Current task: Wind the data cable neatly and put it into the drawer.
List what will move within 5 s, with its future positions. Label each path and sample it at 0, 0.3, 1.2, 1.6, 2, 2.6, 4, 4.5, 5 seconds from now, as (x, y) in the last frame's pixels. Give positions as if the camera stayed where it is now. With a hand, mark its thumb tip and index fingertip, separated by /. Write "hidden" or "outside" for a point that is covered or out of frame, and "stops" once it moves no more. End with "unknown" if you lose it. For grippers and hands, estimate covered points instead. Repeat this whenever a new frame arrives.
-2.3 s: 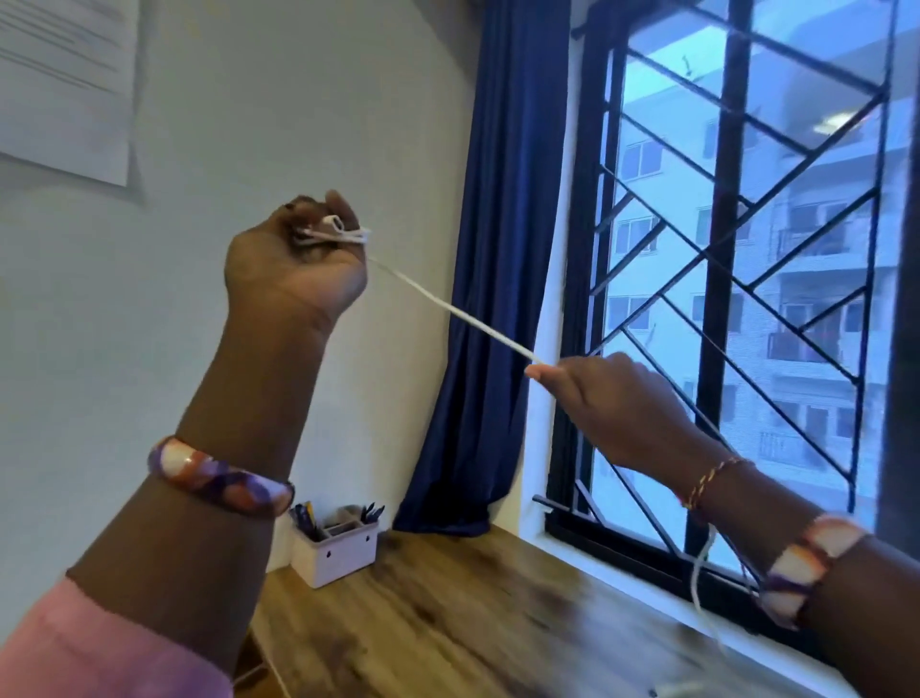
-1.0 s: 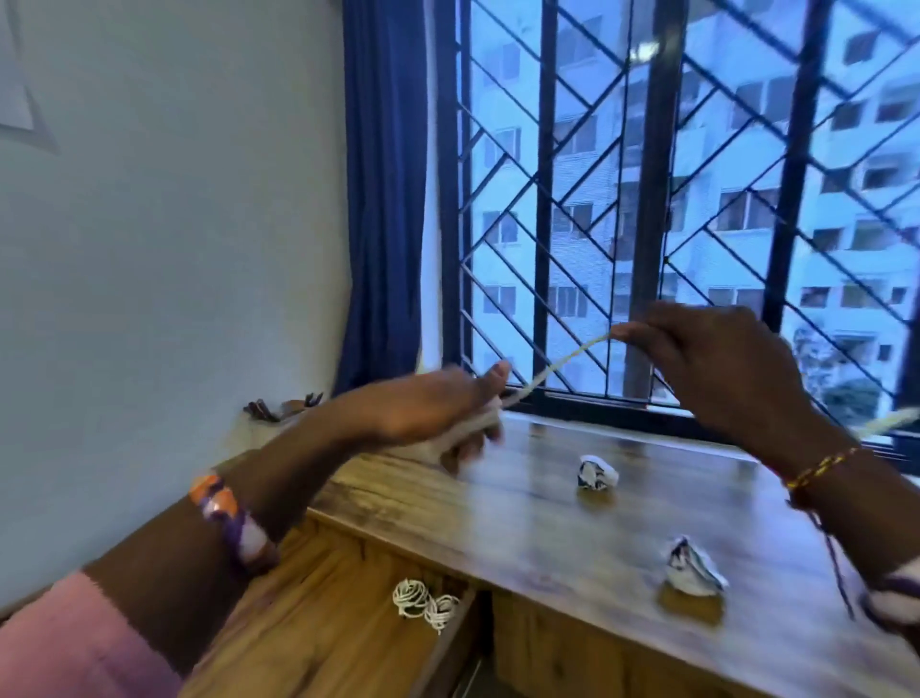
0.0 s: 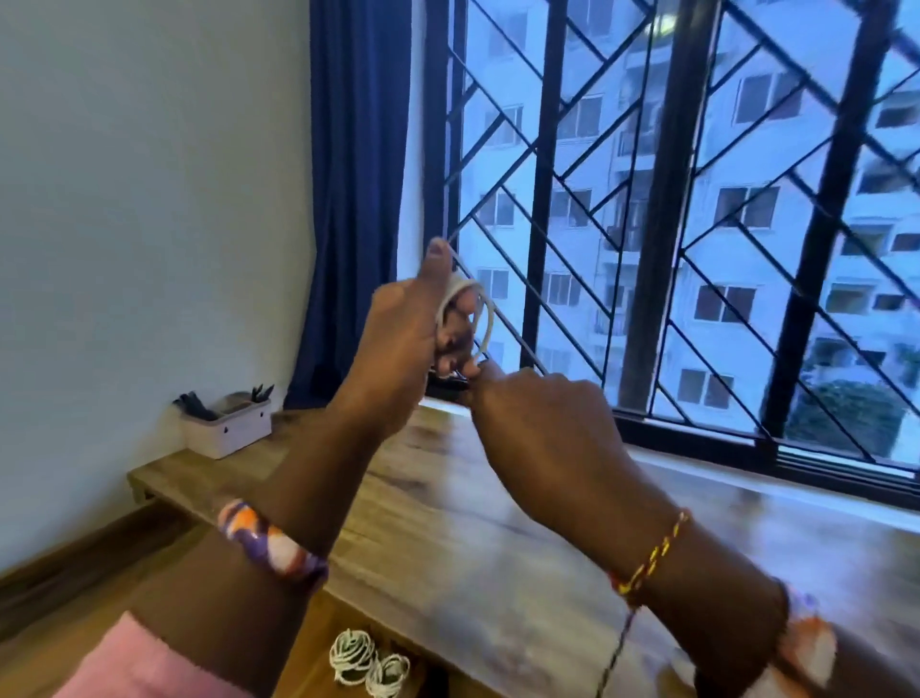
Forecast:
white data cable: (466, 317) (448, 304) (517, 308) (560, 311) (603, 287) (584, 342) (357, 327) (281, 396) (371, 394)
left hand: (440, 229)/(477, 313) (402, 240)/(454, 291) (555, 277)/(548, 293) (606, 282)/(595, 293) (611, 271)/(611, 286) (571, 334)/(566, 324) (333, 304)/(321, 276) (253, 377)/(248, 395) (348, 368)/(328, 305)
right hand: (480, 388)/(465, 361) (482, 354)/(499, 366) (529, 301)/(527, 291) (569, 298)/(576, 294) (612, 277)/(634, 269) (573, 267)/(574, 276) (332, 334)/(325, 325) (244, 388)/(231, 362) (327, 308)/(327, 345)

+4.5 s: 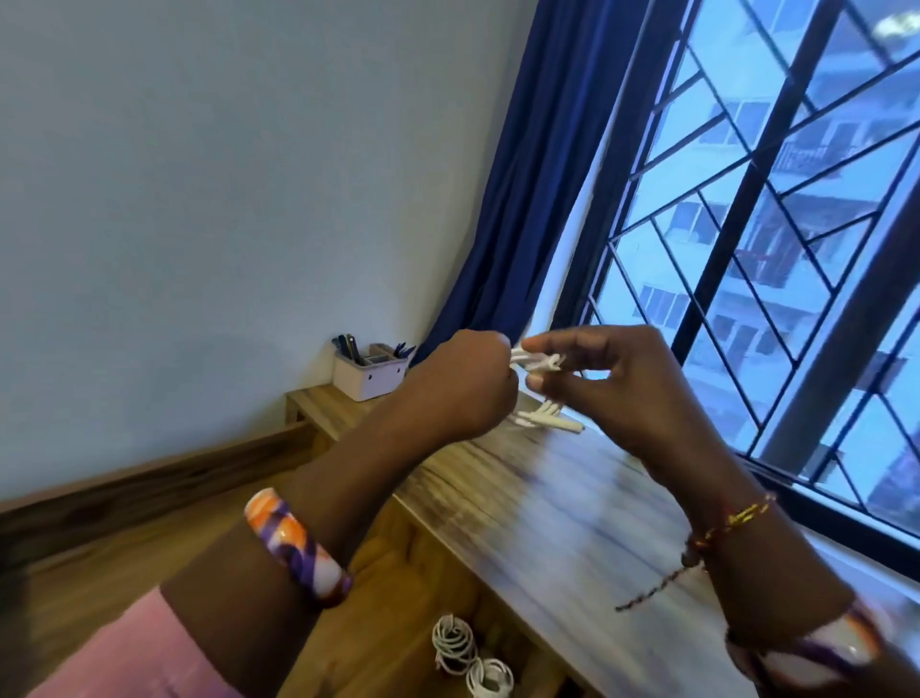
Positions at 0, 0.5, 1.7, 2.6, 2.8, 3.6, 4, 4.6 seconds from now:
white data cable: (538, 386) (649, 413) outside (726, 440) (570, 502) (428, 605) (426, 614) (426, 614)
left hand: (512, 359)/(506, 376) (632, 379)/(633, 309) outside (692, 401)/(709, 422) (533, 481)/(542, 496) (424, 599)/(409, 602) (411, 628)/(410, 619) outside
right hand: (526, 374)/(520, 345) (633, 313)/(630, 353) outside (724, 434)/(731, 444) (575, 490)/(570, 505) (476, 568)/(486, 530) (477, 570)/(488, 531) outside

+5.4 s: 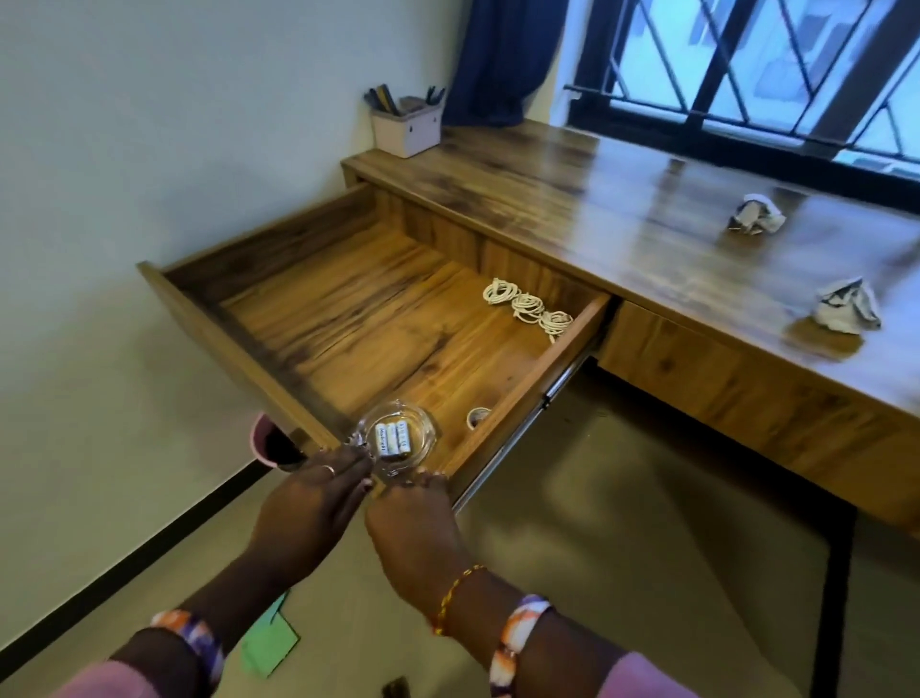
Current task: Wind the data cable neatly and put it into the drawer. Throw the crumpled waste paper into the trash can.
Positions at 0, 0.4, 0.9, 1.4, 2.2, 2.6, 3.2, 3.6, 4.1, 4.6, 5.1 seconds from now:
wooden drawer: (367, 338) (374, 331) (387, 306) (404, 294) (443, 282) (452, 278) (447, 272) (443, 267) stops
small crumpled paper ball: (756, 214) (756, 214) (756, 214) (756, 214) (756, 214) (756, 214) (756, 214) (756, 258) (618, 307) (307, 350) (288, 441)
larger crumpled paper ball: (847, 307) (847, 307) (847, 307) (847, 307) (847, 307) (847, 307) (852, 333) (678, 336) (523, 339) (410, 341) (295, 418)
left hand: (372, 474)/(371, 467) (390, 459)/(389, 463) (394, 415)/(430, 417) (463, 345)/(482, 348) (540, 281)/(560, 249) (560, 272)/(556, 261) (774, 225)/(763, 204) (769, 240)/(770, 225) (643, 256)/(639, 251) (302, 261)/(321, 267) (193, 301)/(175, 318)
right hand: (396, 524)/(388, 509) (390, 467)/(391, 449) (455, 414)/(460, 411) (501, 381)/(499, 374) (581, 329)/(594, 293) (596, 291)/(593, 279) (802, 298)/(825, 305) (829, 299)/(840, 308) (646, 275)/(655, 272) (387, 280)/(378, 250) (281, 283)/(281, 268)

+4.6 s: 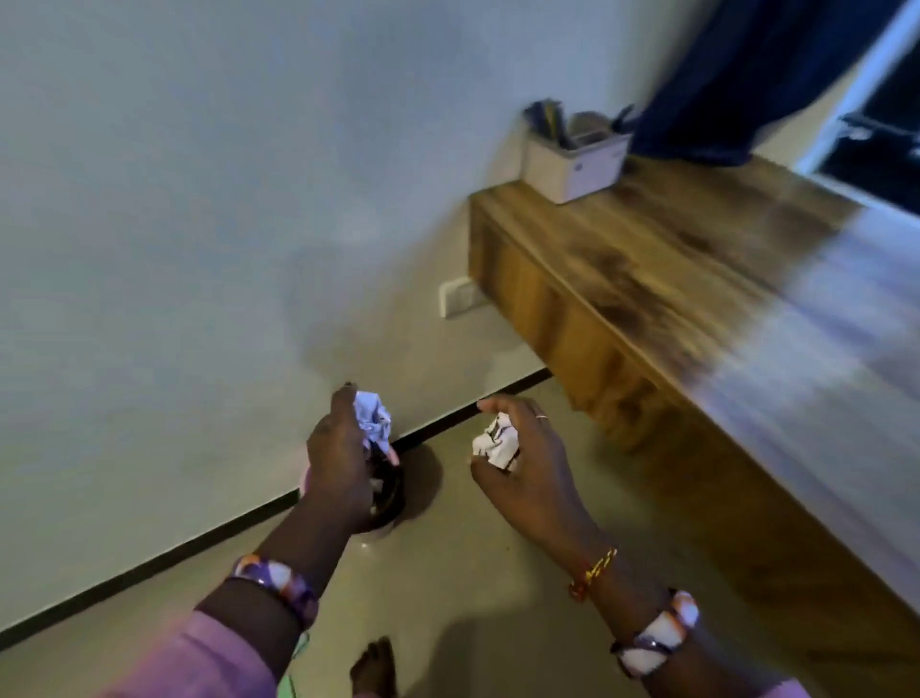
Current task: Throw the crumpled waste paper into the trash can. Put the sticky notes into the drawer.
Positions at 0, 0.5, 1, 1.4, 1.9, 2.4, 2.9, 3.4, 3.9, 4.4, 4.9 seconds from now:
wooden drawer: (553, 338) (553, 338) (553, 338) (553, 338) (553, 338) (553, 338) (553, 338) (553, 338) (553, 338) (548, 369) (548, 394)
small crumpled paper ball: (372, 419) (338, 487) (338, 487) (338, 487) (338, 487) (338, 487) (338, 487) hidden hidden hidden hidden
larger crumpled paper ball: (497, 442) (349, 470) (349, 470) (349, 470) (349, 470) (349, 470) (349, 470) hidden hidden hidden hidden
green sticky notes: hidden outside outside outside outside outside (231, 663) (397, 486) (701, 327) stops
blue sticky notes: hidden (268, 645) (268, 645) (268, 645) (268, 645) (279, 649) (282, 619) (486, 465) (796, 381) (790, 387) (790, 387)
left hand: (362, 389)/(382, 417) (232, 383)/(216, 388) (95, 505)/(81, 499) outside (256, 694)/outside outside (219, 684)/(222, 681) (385, 517)/(394, 488) (601, 306)/(566, 322) (575, 389)/(612, 410) (495, 430)/(487, 444)
right hand: (476, 461)/(474, 407) (341, 382)/(349, 356) (264, 484)/(256, 478) outside (292, 668)/(298, 640) (288, 652)/(293, 643) (285, 634)/(289, 623) (485, 476)/(484, 474) (807, 395)/(868, 397) (815, 402)/(842, 401) (655, 583)/(703, 547)

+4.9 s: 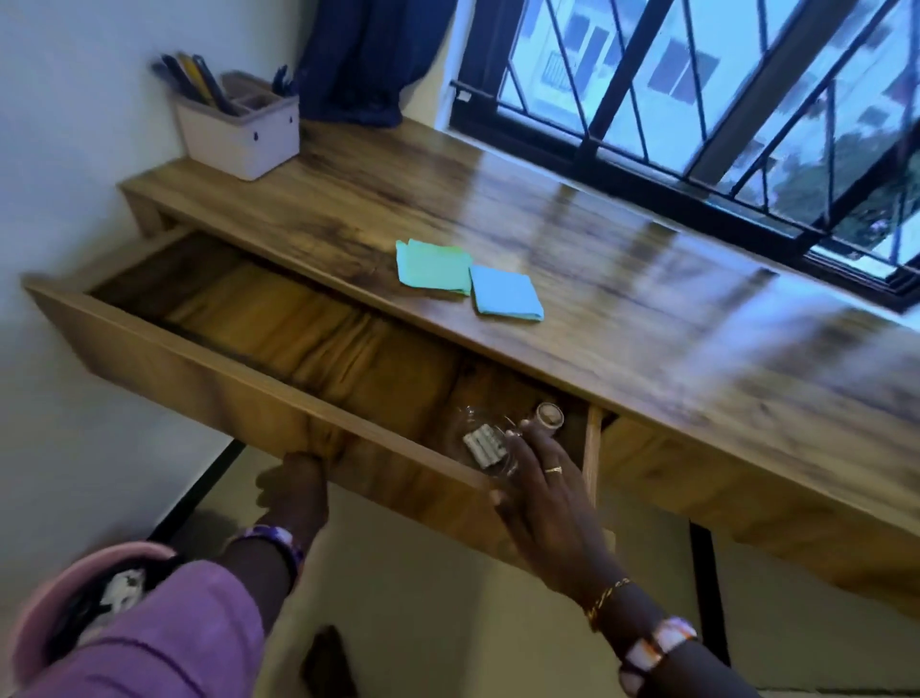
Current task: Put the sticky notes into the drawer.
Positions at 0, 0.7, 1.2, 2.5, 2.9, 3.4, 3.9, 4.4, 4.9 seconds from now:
wooden drawer: (323, 381) (272, 434) (243, 468) (187, 453) stops
green sticky notes: (434, 268) (434, 268) (434, 268) (434, 268) (450, 262) (472, 270) (573, 391) (501, 571) (168, 643)
blue sticky notes: (506, 292) (506, 292) (506, 292) (506, 292) (505, 294) (520, 314) (638, 409) (713, 477) (329, 654)
left hand: (293, 442)/(289, 462) outside/(336, 687) outside (487, 352)/(459, 359) (462, 266)/(405, 244) (491, 283)/(430, 260) (579, 390)/(569, 397) (511, 585)/(479, 562) (137, 627)/(105, 603)
right hand: (495, 481)/(508, 434) outside outside (629, 429)/(601, 428) (539, 312)/(516, 274) (549, 344)/(528, 326) (678, 458)/(652, 422) (748, 503)/(735, 446) (366, 644)/(355, 579)

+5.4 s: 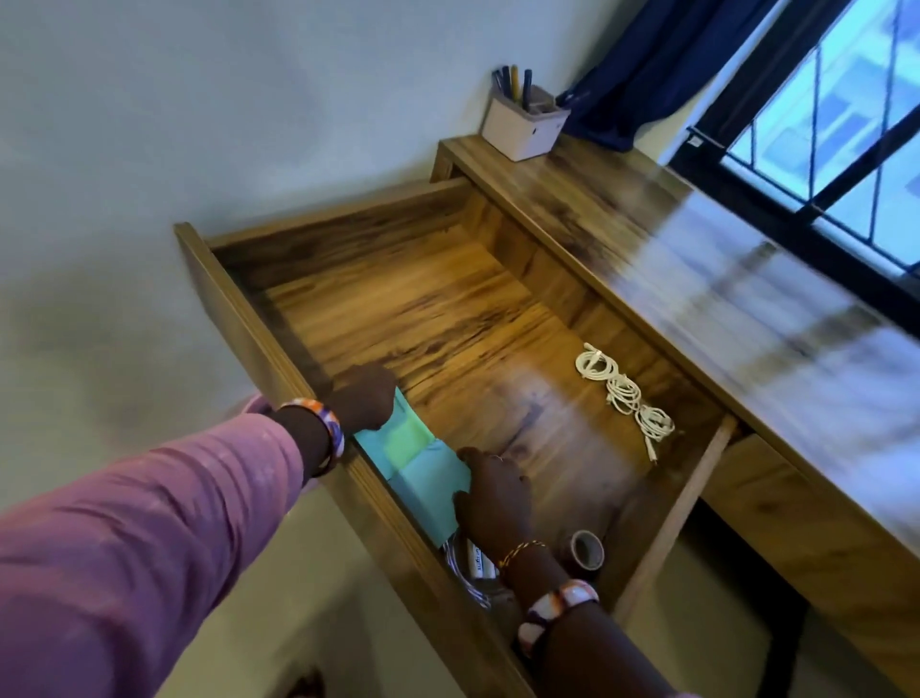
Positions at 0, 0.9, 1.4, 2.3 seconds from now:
wooden drawer: (446, 389) (417, 379) (435, 362) (523, 306)
green sticky notes: (395, 436) (393, 404) stops
blue sticky notes: (436, 489) (447, 470) stops
left hand: (376, 407)/(383, 391) (406, 543)/(419, 498) (416, 496)/(421, 486) (584, 372)/(634, 319)
right hand: (460, 488)/(457, 448) (448, 694)/(501, 643) outside/(511, 651) (666, 476)/(688, 416)

